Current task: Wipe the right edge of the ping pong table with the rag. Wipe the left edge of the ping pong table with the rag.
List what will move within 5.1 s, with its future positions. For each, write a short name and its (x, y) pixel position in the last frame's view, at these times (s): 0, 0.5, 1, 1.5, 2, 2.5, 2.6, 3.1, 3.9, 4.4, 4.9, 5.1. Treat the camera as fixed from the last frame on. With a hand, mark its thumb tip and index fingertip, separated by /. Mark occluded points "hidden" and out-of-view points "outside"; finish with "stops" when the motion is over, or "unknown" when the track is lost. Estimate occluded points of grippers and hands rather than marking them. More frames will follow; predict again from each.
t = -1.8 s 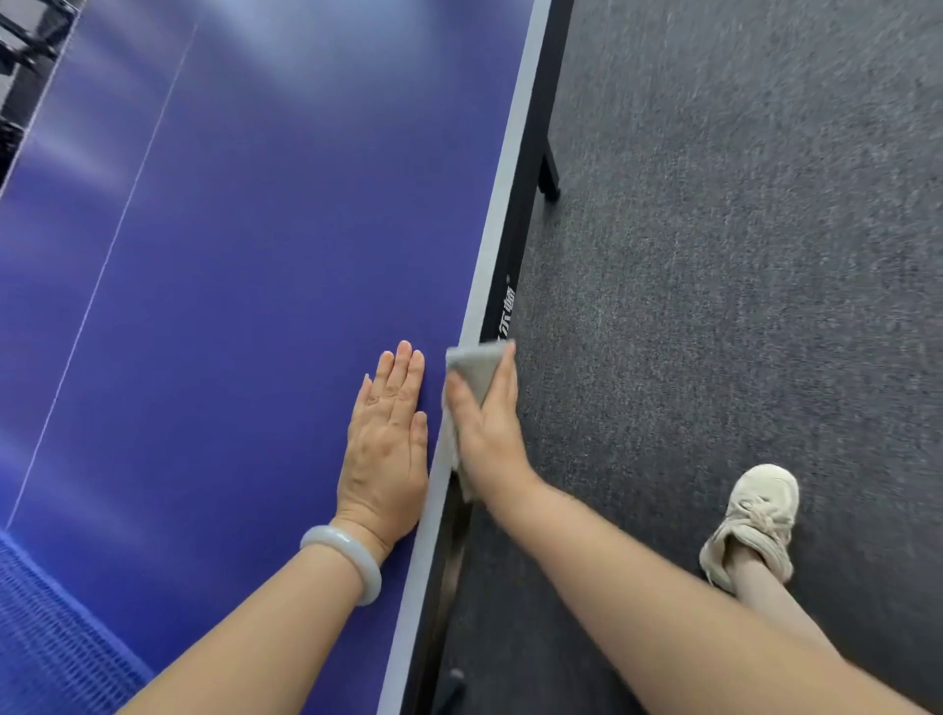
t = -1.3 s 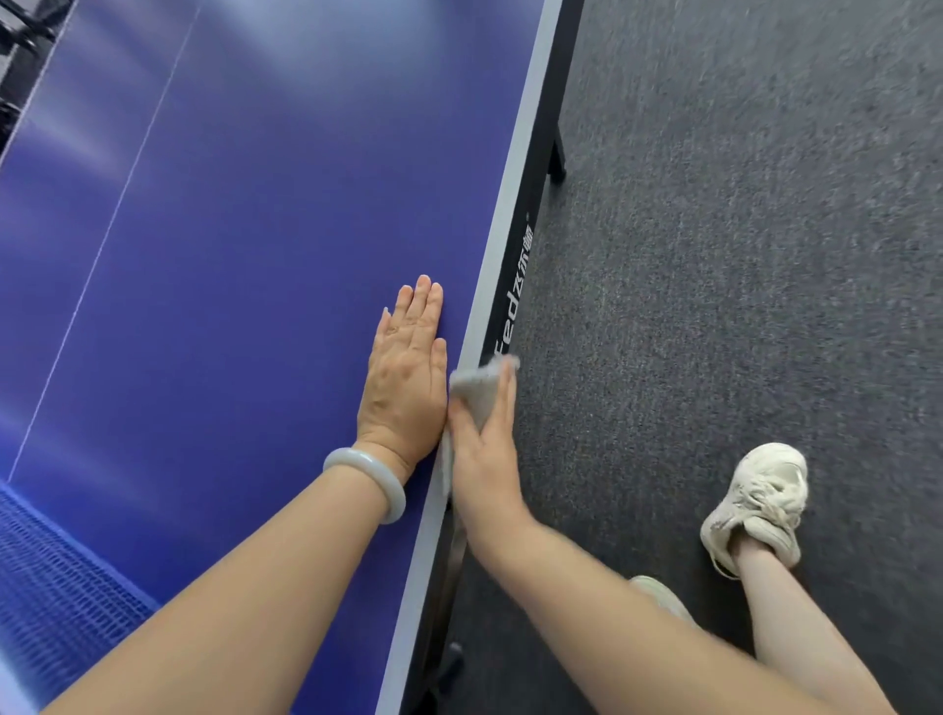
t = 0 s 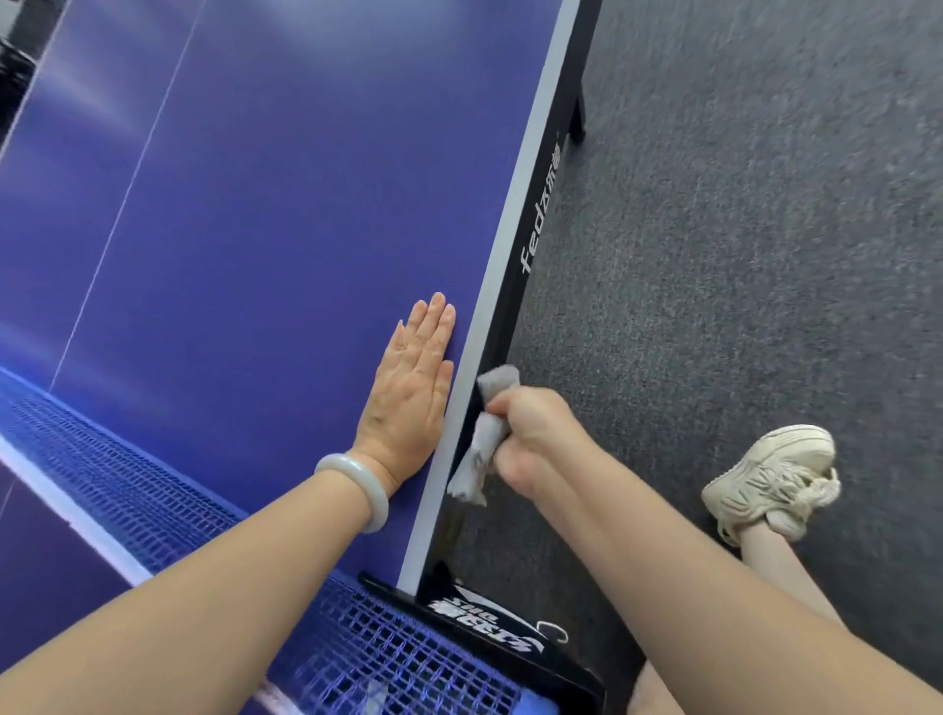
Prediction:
light gray rag: (483, 435) (446, 496) (462, 412) (571, 296) outside outside outside outside outside outside outside outside
left hand: (438, 361)/(441, 313) (433, 387)/(439, 337) (434, 389)/(437, 337) (451, 373)/(455, 338) outside outside outside outside outside outside outside outside
right hand: (485, 413)/(465, 397) (457, 429)/(433, 424) (467, 388)/(459, 356) (587, 307)/(607, 318) outside outside outside outside outside outside outside outside

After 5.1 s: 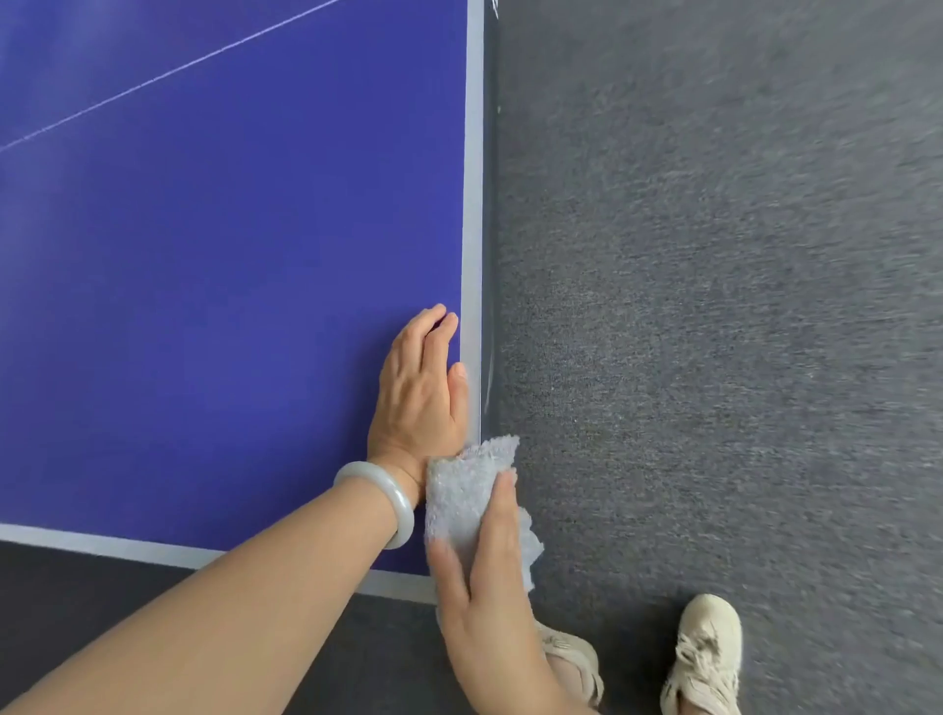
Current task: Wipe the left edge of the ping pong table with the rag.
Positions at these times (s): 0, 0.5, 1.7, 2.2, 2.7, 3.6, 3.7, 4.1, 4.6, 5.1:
light gray rag: (477, 513) (479, 424) (488, 343) (486, 314) (483, 295) (478, 437) (481, 367) (480, 339) (487, 223) (479, 225)
left hand: (451, 363)/(447, 323) (451, 362)/(447, 323) (452, 364)/(448, 324) (449, 361)/(445, 323) (442, 361)/(445, 320) (439, 368)/(446, 324) (443, 365)/(446, 324) (454, 361)/(447, 328) (448, 387)/(456, 337) (426, 178)/(405, 142)
right hand: (434, 531)/(501, 456) (470, 450)/(501, 393) (487, 347)/(497, 326) (487, 321)/(498, 302) (486, 306)/(493, 289) (471, 451)/(486, 403) (472, 369)/(487, 342) (473, 347)/(483, 325) (479, 229)/(490, 233) (473, 223)/(493, 208)

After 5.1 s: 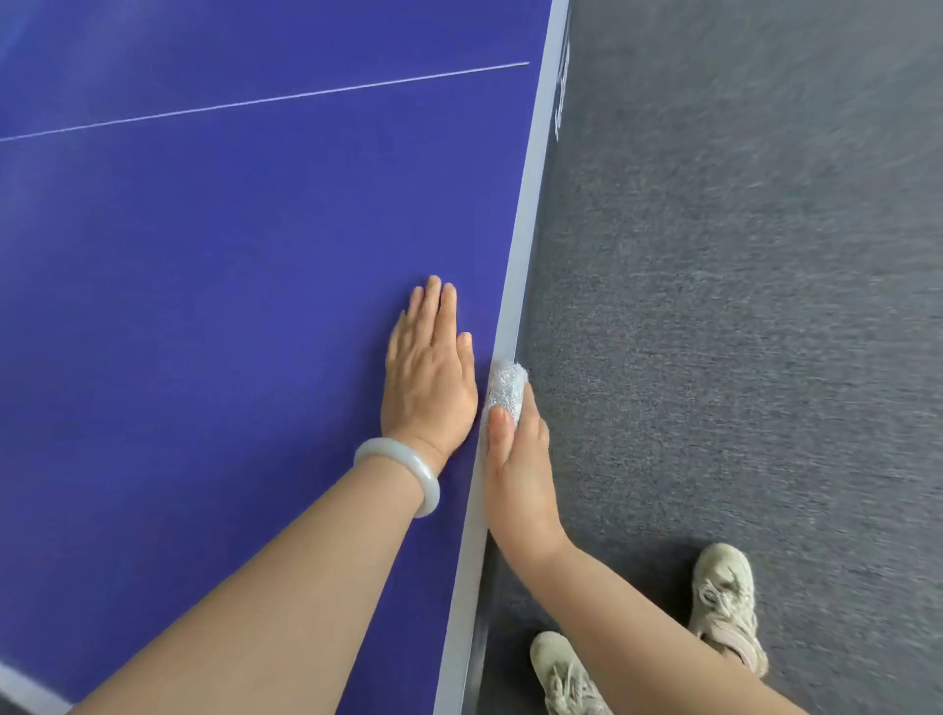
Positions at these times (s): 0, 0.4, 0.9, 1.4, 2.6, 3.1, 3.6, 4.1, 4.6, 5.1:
light gray rag: (505, 398) (525, 280) (526, 264) (529, 244) (530, 221) (528, 226) (549, 87) (547, 106) (545, 135) (538, 198)
left hand: (456, 329)/(439, 282) (455, 329)/(446, 284) (456, 333)/(446, 285) (459, 332)/(447, 284) (459, 338)/(447, 291) (484, 185)/(470, 149) (487, 191)/(471, 151) stops
right hand: (500, 404)/(523, 372) (521, 295)/(550, 273) (520, 275)/(524, 273) (528, 248)/(537, 249) (524, 218)/(546, 221) (522, 228)/(548, 219) (546, 89)/(565, 83) (543, 107)/(562, 104) (542, 132)/(560, 139) (530, 193)/(549, 195)

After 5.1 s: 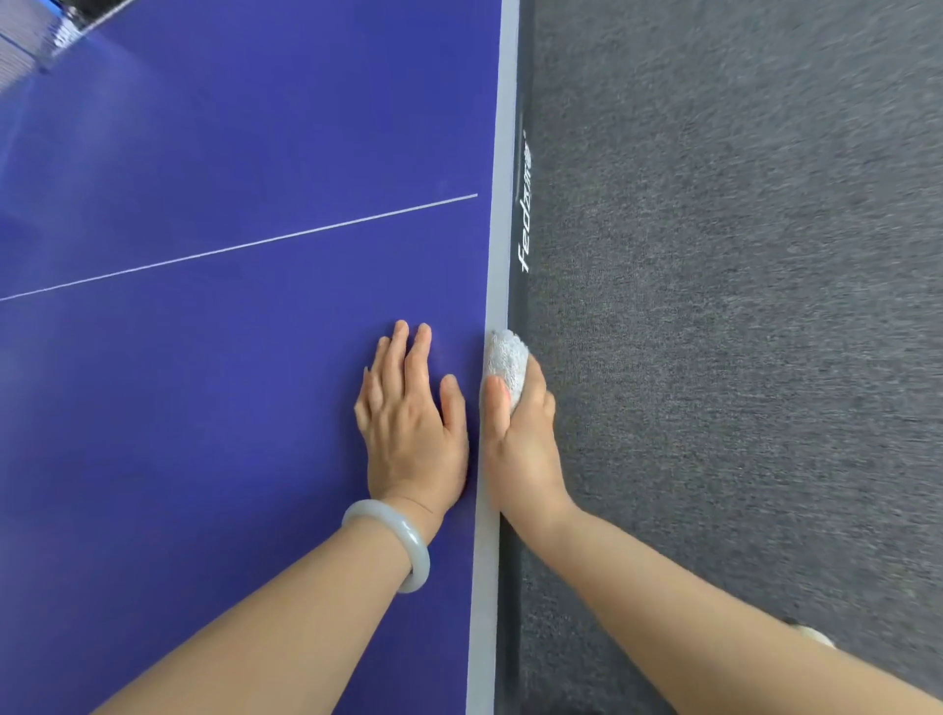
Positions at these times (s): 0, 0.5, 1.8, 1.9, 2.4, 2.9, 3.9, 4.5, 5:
light gray rag: (505, 369) (510, 303) outside (496, 592) outside outside outside outside outside
left hand: (440, 378)/(421, 327) (433, 373)/(420, 324) (426, 688)/(420, 596) (428, 694)/(418, 601) (424, 687)/(419, 599) (426, 678)/(422, 611) outside outside (419, 700)/(436, 641)
right hand: (491, 379)/(521, 349) (478, 316)/(516, 295) outside/(526, 663) (470, 618)/(526, 544) outside/(522, 699) outside outside outside outside

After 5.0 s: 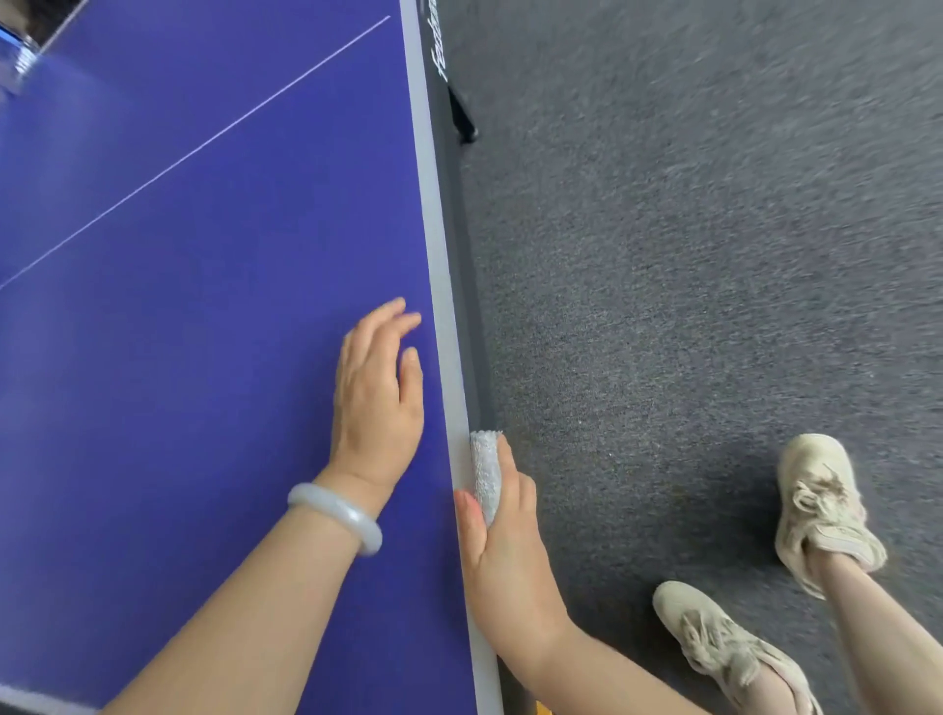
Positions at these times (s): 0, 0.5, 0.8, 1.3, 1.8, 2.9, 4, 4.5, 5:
light gray rag: (486, 475) (460, 224) (457, 259) (439, 107) (442, 111) (416, 9) outside stops
left hand: (402, 347)/(411, 317) (407, 245)/(396, 204) (406, 245)/(396, 208) (408, 249)/(396, 219) (384, 108)/(380, 90) (403, 15)/outside outside outside outside
right hand: (459, 489)/(494, 427) (443, 225)/(468, 210) (430, 257)/(471, 235) (408, 104)/(450, 120) (407, 109)/(448, 113) (421, 9)/(441, 1) outside outside outside

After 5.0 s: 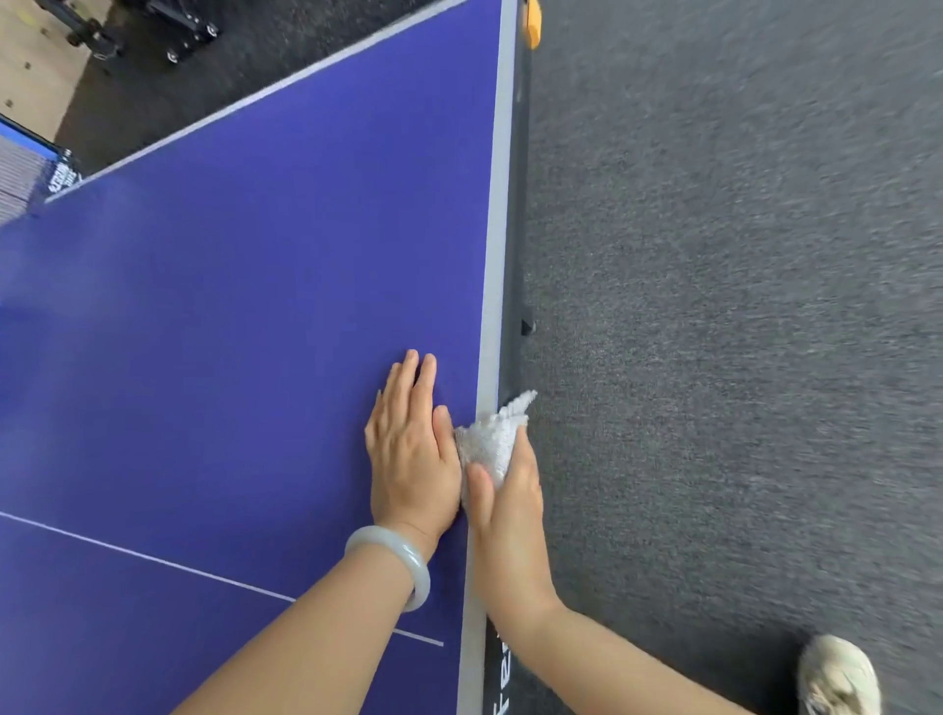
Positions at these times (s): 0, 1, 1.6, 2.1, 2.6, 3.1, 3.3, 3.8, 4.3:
light gray rag: (491, 444) (501, 283) (496, 291) (503, 188) (504, 172) (501, 195) (506, 99) (506, 96) (511, 30)
left hand: (431, 408)/(424, 357) (438, 409)/(428, 365) (437, 273)/(435, 239) (456, 178)/(450, 143) (456, 181)/(449, 144) (457, 181)/(450, 143) (459, 180)/(451, 143) (446, 122)/(446, 111) (457, 90)/(447, 60)
right hand: (473, 460)/(518, 416) (495, 278)/(526, 277) (487, 287)/(522, 276) (499, 175)/(526, 181) (495, 166)/(526, 161) (494, 180)/(522, 185) (502, 89)/(526, 104) (503, 85)/(529, 97) (501, 43)/(529, 3)

